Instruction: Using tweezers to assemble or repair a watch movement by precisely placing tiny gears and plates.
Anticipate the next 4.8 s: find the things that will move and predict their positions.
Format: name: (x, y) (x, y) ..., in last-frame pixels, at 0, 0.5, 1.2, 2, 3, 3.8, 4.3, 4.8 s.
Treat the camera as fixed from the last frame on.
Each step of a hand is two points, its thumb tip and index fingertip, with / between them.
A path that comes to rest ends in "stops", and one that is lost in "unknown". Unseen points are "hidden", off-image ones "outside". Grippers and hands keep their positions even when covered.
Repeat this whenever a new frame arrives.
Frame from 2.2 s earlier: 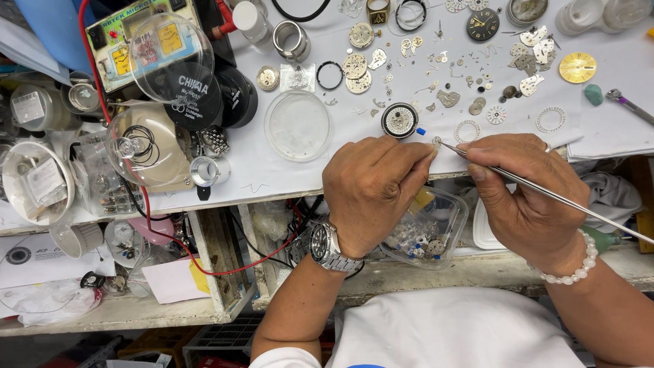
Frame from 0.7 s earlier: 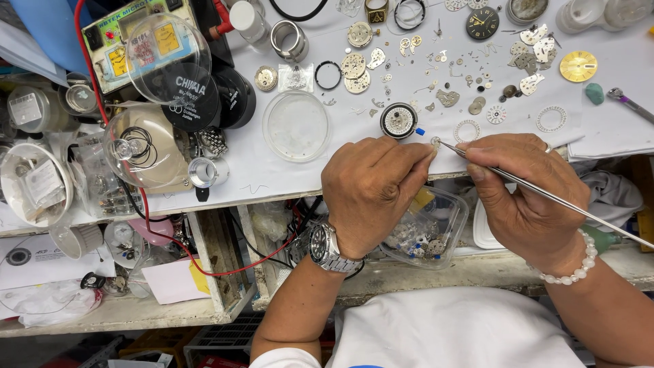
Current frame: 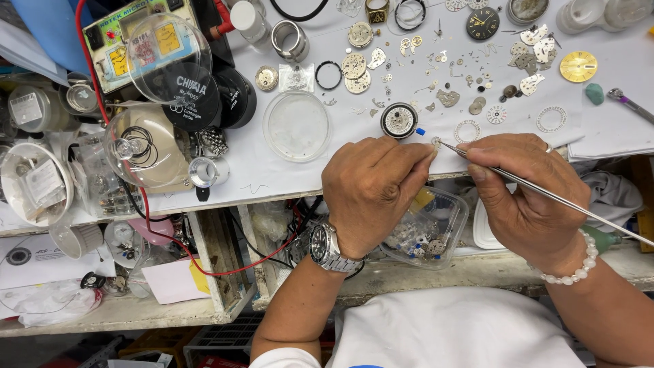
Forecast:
steel tweezers: (542, 190) (541, 192) (555, 194) (547, 229) (554, 229) (567, 228) (552, 223) (515, 216)
tiny metal watch part: (436, 141) (436, 141) (439, 138) (444, 138) hidden hidden (432, 47) (432, 47)
left hand: (429, 151)/(423, 158) (429, 150)/(423, 157) (432, 146)/(424, 155) (422, 135)/(422, 164) (391, 34)/(399, 59) (394, 42)/(404, 57) (415, 137)/(404, 120) (383, 147)/(373, 135)
right hand: (474, 162)/(475, 155) (476, 162)/(473, 155) (494, 163)/(494, 156) (501, 190)/(512, 180) (505, 193)/(520, 184) (516, 196)/(530, 183) (508, 194)/(517, 176) (473, 183)/(481, 183)

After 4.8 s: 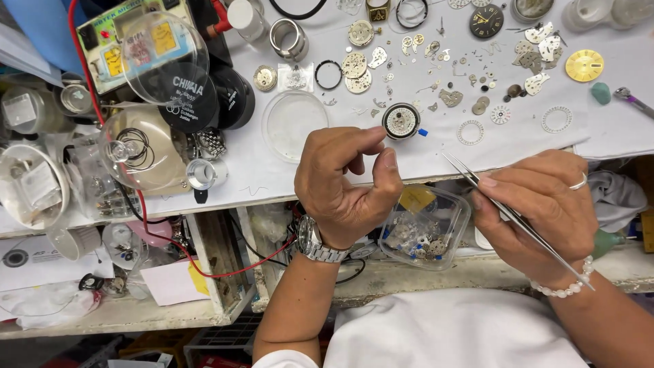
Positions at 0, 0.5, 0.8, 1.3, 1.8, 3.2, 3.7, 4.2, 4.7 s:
right hand: (476, 186)/(484, 186) (472, 186)/(475, 188) (478, 184)/(482, 185) (479, 184)/(485, 181) (488, 175)/(494, 175) (475, 178)/(480, 177) stops

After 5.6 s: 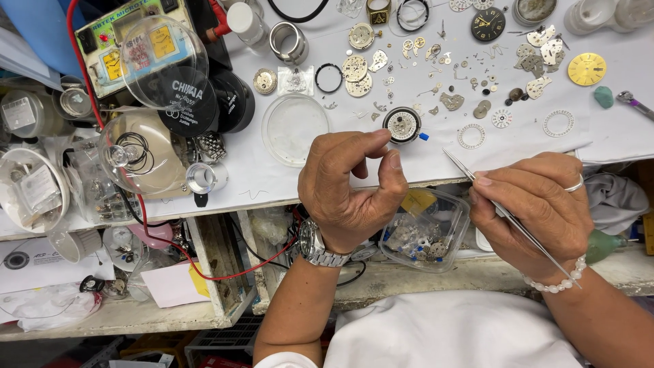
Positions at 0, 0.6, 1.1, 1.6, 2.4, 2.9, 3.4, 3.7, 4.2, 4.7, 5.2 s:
steel tweezers: (513, 219) (518, 220) (519, 224) (519, 224) (522, 225) (545, 221) (558, 219) (551, 220) (543, 226) (555, 217) (536, 238)
left hand: (387, 151)/(380, 139) (388, 151)/(379, 139) (388, 151)/(381, 139) (388, 151)/(381, 139) (387, 151)/(380, 139) (387, 153)/(378, 141) (388, 151)/(376, 137) (388, 153)/(376, 138) (382, 161)/(375, 142) (416, 178)/(406, 161) (446, 200)/(444, 178)
right hand: (476, 180)/(479, 184) (478, 185)/(486, 185) (481, 186)/(486, 189) (482, 184)/(488, 192) (482, 186)/(490, 191) (507, 191)/(519, 189) (522, 197)/(538, 187) (517, 197)/(535, 188) (505, 202)/(523, 194) (529, 206)/(543, 186) (501, 205)/(506, 196)

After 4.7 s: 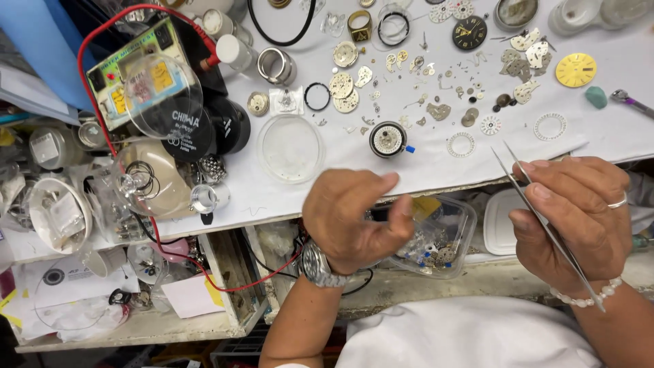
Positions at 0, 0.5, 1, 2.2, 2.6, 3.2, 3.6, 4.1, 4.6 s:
steel tweezers: (550, 227) (532, 248) (542, 241) (600, 187) (574, 214) (563, 232) (560, 233) (547, 231) (500, 217)
small clear plastic bag: (415, 239) (415, 239) (415, 239) (415, 239) (415, 237) (406, 242) (394, 237) (351, 226) (345, 226)
left hand: (403, 194)/(390, 179) (436, 213)/(434, 191) (435, 213)/(432, 194) (389, 239)/(382, 228) (422, 254)/(398, 237) (391, 246)/(388, 254) (382, 244)/(376, 247) (334, 237)/(331, 233) (320, 235)/(310, 217)
right hand: (523, 215)/(535, 195) (496, 214)/(499, 206) (513, 205)/(509, 201) (632, 265)/(627, 249) (594, 226)/(577, 210) (565, 237)/(558, 218) (557, 235)/(551, 217) (551, 233)/(535, 218) (469, 216)/(466, 197)

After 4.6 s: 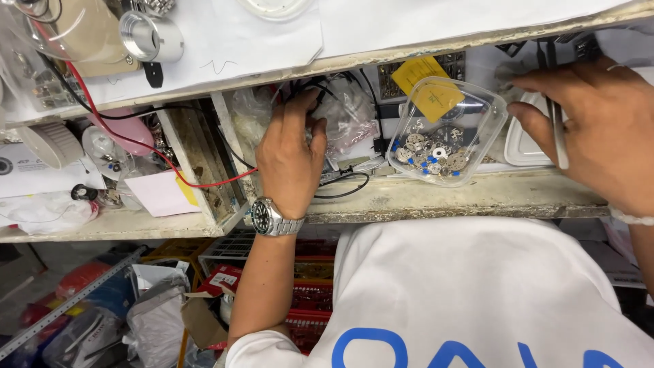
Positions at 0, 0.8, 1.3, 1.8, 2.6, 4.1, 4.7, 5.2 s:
steel tweezers: (555, 107) (580, 143) outside (633, 180) (553, 230) (569, 241) (594, 207) (556, 240)
clear plastic tub of watch parts: (447, 131) (463, 153) (485, 183) (454, 184) (456, 175) (459, 169) (461, 169) (466, 168)
left hand: (317, 125)/(306, 98) (391, 189)/(353, 114) (392, 214)/(432, 131) (369, 195)/(409, 132) (376, 177)/(410, 121) (381, 166)/(417, 123) (383, 167)/(416, 118) (388, 167)/(421, 119)
right hand: (512, 107)/(515, 80) (532, 125)/(537, 124) (620, 178)/(608, 149) outside/(636, 173) (508, 215)/(511, 203) (529, 228)/(530, 214) (567, 208)/(573, 187) (512, 217)/(516, 205)

